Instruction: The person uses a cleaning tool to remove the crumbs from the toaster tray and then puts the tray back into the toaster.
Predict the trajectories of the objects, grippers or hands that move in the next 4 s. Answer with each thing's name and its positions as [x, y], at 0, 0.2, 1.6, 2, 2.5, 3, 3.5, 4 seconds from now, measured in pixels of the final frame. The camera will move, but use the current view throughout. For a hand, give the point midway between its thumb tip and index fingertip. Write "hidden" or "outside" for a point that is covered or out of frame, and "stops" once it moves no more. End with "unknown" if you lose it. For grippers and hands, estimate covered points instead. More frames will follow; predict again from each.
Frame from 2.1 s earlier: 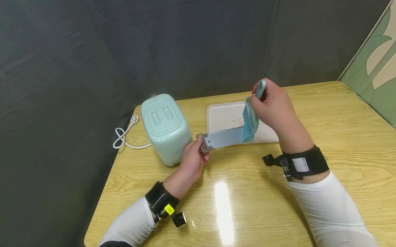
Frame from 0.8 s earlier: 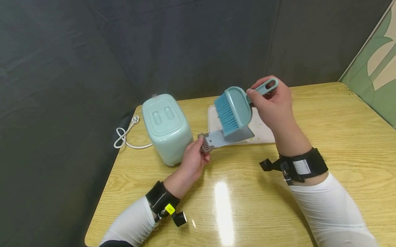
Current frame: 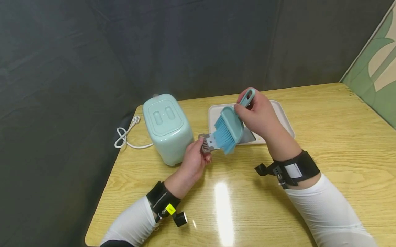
light blue hand brush: [232, 123] [237, 123] [237, 114] [228, 126] [240, 123] [257, 120] [257, 116] [257, 99]
metal toaster crumb tray: [218, 141] [220, 140] [225, 141] [239, 138] [223, 140] [226, 138] stops
right hand: [242, 103] [247, 102] [253, 93] [239, 105] [251, 101] [266, 98] [266, 95] [275, 82]

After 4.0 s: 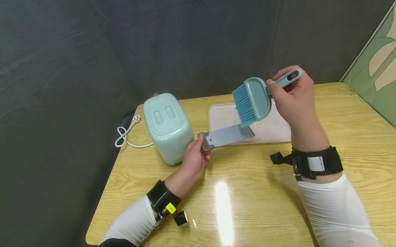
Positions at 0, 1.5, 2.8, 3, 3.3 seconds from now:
light blue hand brush: [257, 98] [250, 120] [258, 98] [258, 98] hidden
right hand: [275, 82] [259, 99] [272, 83] [273, 82] unknown

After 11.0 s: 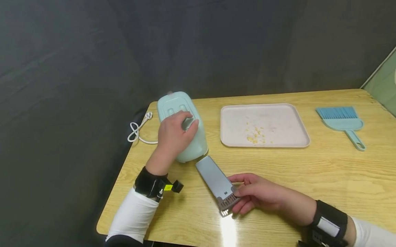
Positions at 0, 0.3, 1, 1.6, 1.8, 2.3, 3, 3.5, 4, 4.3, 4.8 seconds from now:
metal toaster crumb tray: [217, 183] [209, 183] [206, 181] [202, 176] [201, 173] [199, 169] [198, 165] [197, 164] [196, 161] stops
right hand: [233, 189] [225, 190] [221, 188] [215, 181] [213, 177] [209, 170] [207, 162] [212, 159] [207, 157] stops

